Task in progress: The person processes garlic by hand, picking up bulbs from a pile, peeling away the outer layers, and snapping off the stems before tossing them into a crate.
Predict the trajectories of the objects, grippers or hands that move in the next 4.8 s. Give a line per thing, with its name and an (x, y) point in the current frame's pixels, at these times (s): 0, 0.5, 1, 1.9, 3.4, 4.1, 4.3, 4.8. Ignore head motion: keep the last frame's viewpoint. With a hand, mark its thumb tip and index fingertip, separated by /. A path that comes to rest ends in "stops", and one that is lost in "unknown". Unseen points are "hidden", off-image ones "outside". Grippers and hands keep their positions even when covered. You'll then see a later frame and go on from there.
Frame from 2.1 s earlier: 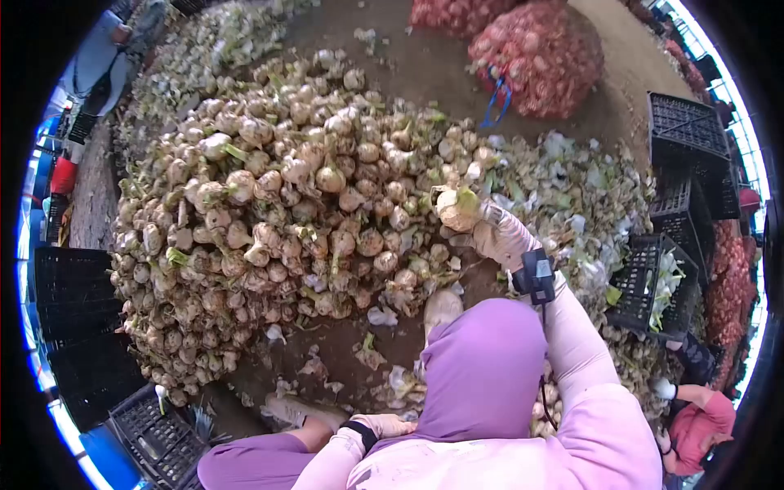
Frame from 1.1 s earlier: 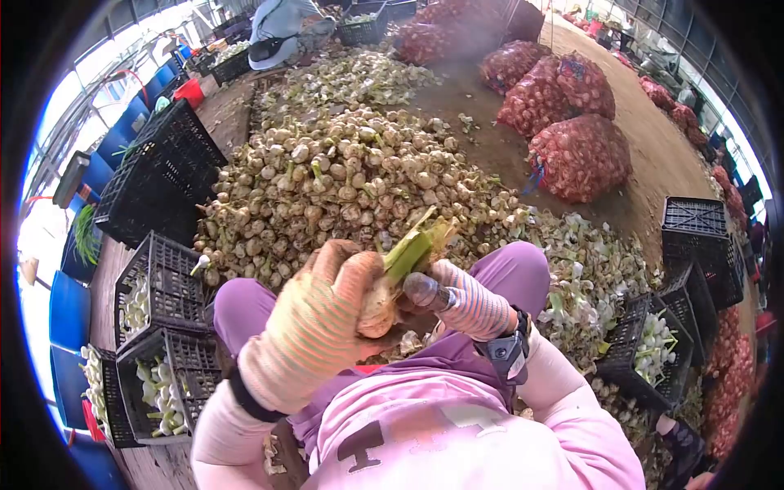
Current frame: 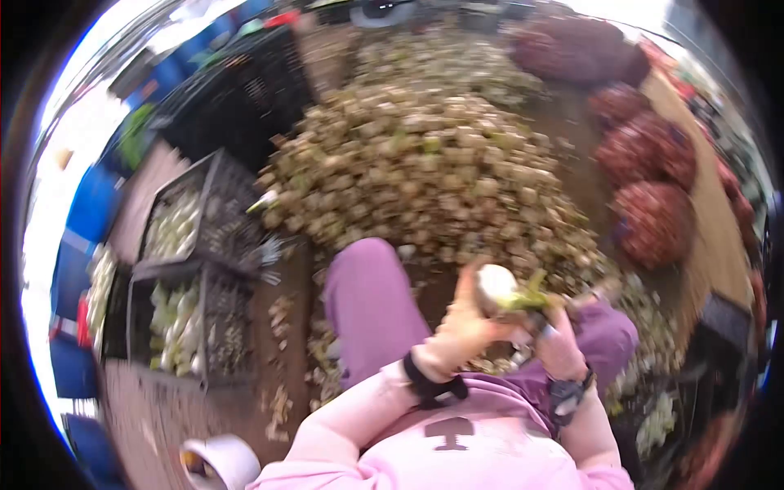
garlic bulb with green stem: (497, 288) (469, 281) (467, 280) (476, 271) hidden hidden hidden hidden
garlic bulb with green stem: hidden hidden hidden hidden hidden (532, 275) (523, 283) (503, 272)
left hand: (521, 322)/(491, 258) (460, 255)/(488, 255) (458, 245)/(476, 258) (457, 256)/(467, 256) (505, 242)/(510, 231) (532, 297)/(549, 251) (523, 297)/(538, 255) (502, 247)/(494, 249)
right hand: (523, 315)/(512, 299) (536, 276)/(522, 264) (503, 298)/(522, 250) (509, 297)/(537, 253) (519, 270)/(518, 268) (550, 260)/(531, 256) (543, 277)/(524, 276) (519, 289)/(510, 279)

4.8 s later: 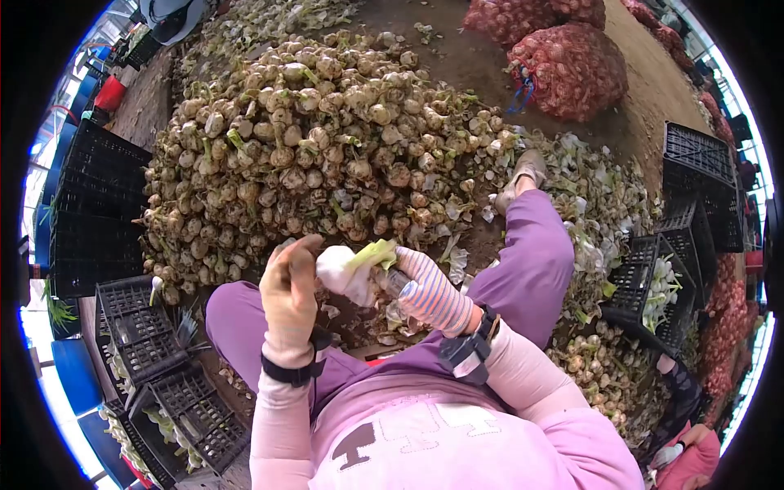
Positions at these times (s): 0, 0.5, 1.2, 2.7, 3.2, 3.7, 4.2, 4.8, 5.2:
garlic bulb with green stem: (339, 269) (355, 296) (124, 381) hidden hidden hidden hidden hidden hidden
garlic bulb with green stem: hidden hidden hidden (358, 304) (353, 290) (359, 259) (347, 307) (163, 334) hidden
left hand: (310, 251)/(316, 243) (303, 278)/(333, 271) (126, 379)/(134, 367) (369, 320)/(362, 265) (380, 306)/(343, 255) (334, 272)/(326, 248) (301, 294)/(327, 286) (154, 344)/(160, 337) (320, 235)/(318, 222)
right hand: (376, 275)/(361, 265) (360, 310)/(353, 301) (399, 330)/(386, 316) (379, 287)/(357, 289) (372, 275)/(355, 263) (381, 274)/(366, 259) (375, 271)/(365, 263) (402, 333)/(392, 317) (398, 321)/(382, 298)

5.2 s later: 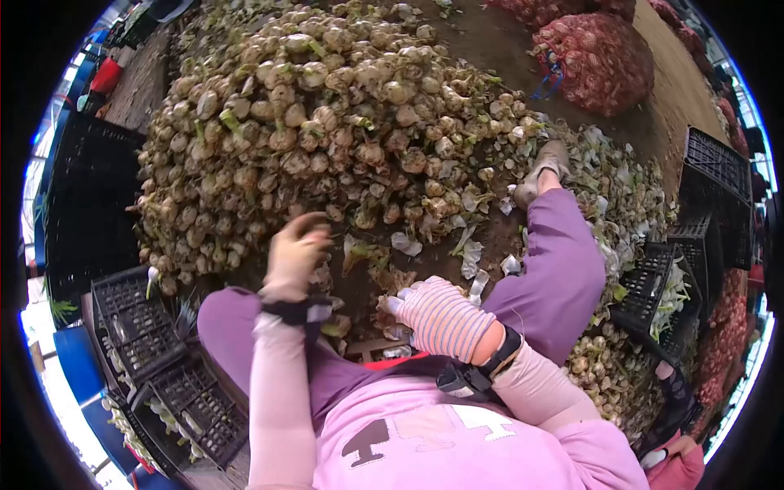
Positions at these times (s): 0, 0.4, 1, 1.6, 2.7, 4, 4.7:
garlic bulb with green stem: hidden hidden (389, 226) (390, 326) (385, 323) (299, 274) (356, 294)
left hand: (325, 232)/(324, 216) (370, 219)/(355, 203) (400, 242)/(391, 206) (400, 343)/(393, 282) (367, 313)/(367, 304) (265, 268)/(278, 266) (310, 286)/(334, 267)
right hand: (410, 332)/(394, 306) (395, 309)/(394, 287) (421, 246)/(432, 237) (410, 314)/(383, 295) (404, 278)/(389, 263) (422, 258)/(422, 237) (383, 268)/(381, 252)

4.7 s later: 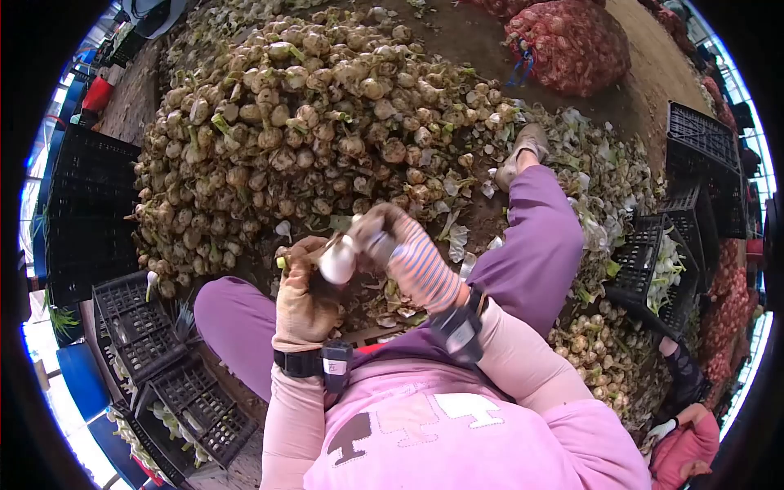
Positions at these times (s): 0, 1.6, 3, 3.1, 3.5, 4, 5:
garlic bulb with green stem: (337, 263) (164, 431) hidden hidden hidden hidden hidden
garlic bulb with green stem: hidden hidden (360, 239) (364, 254) (348, 273) (352, 272) (356, 253)
left hand: (294, 256)/(317, 241) (155, 428)/(151, 406) (379, 260)/(360, 206) (381, 276)/(365, 218) (368, 302)/(355, 238) (376, 290)/(356, 245) (357, 256)/(337, 222)
right hand: (360, 235)/(358, 222) (372, 313)/(378, 291) (389, 229)/(364, 241) (390, 236)/(365, 251) (379, 265)/(359, 274) (383, 262)/(366, 268) (379, 244)/(364, 228)

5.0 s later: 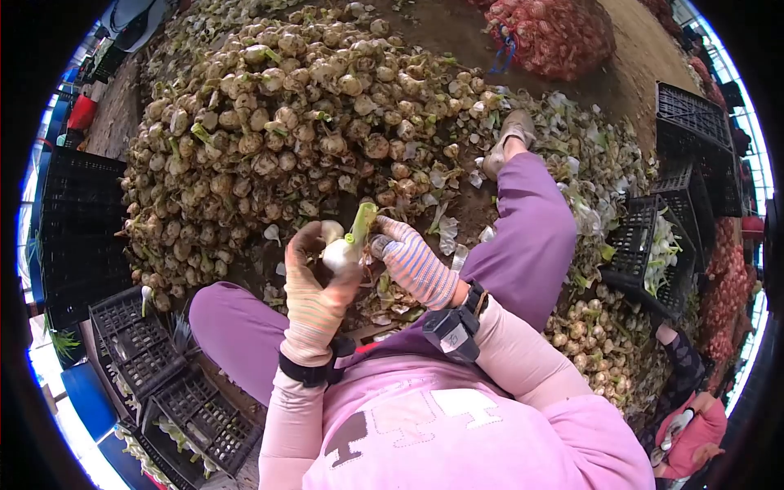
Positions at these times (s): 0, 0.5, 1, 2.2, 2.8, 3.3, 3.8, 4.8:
garlic bulb with green stem: (341, 255) (338, 272) (328, 288) (295, 261) hidden hidden hidden hidden
garlic bulb with green stem: hidden hidden hidden hidden hidden (360, 201) (351, 277) (344, 270)
left hand: (341, 258)/(320, 225) (312, 254)/(337, 232) (328, 273)/(333, 247) (256, 257)/(281, 240) (316, 205)/(321, 199) (364, 202)/(366, 193) (364, 296)/(354, 241) (339, 255)/(332, 241)
right hand: (363, 245)/(347, 230) (374, 211)/(371, 195) (346, 308)/(364, 265) (356, 233)/(347, 223) (354, 294)/(364, 276) (372, 237)/(367, 221) (366, 259)/(350, 265) (367, 256)/(347, 241)

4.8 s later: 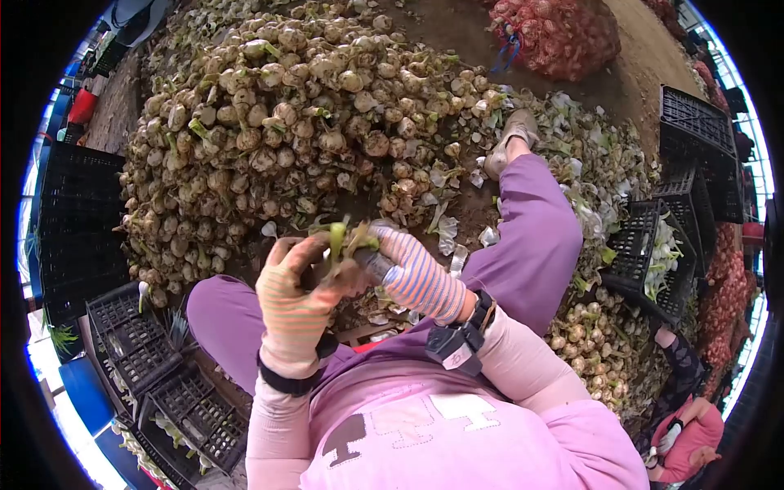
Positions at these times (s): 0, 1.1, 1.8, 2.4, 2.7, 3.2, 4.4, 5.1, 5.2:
garlic bulb with green stem: (339, 272) (320, 287) (324, 306) (275, 257) (294, 254) (315, 253) (300, 263) hidden hidden
left hand: (334, 257)/(327, 242) (311, 281)/(308, 268) (326, 290)/(319, 280) (242, 260)/(259, 248) (255, 268)/(264, 260) (277, 267)/(284, 260) (254, 273)/(269, 256) (208, 232)/(209, 215) (339, 201)/(339, 172)
right hand: (363, 257)/(343, 242) (338, 297)/(343, 293) (342, 313)/(360, 320) (361, 264)/(342, 245) (330, 291)/(328, 264) (334, 282)/(339, 263) (326, 281)/(323, 253) (343, 278)/(349, 260) (352, 265)/(348, 249)

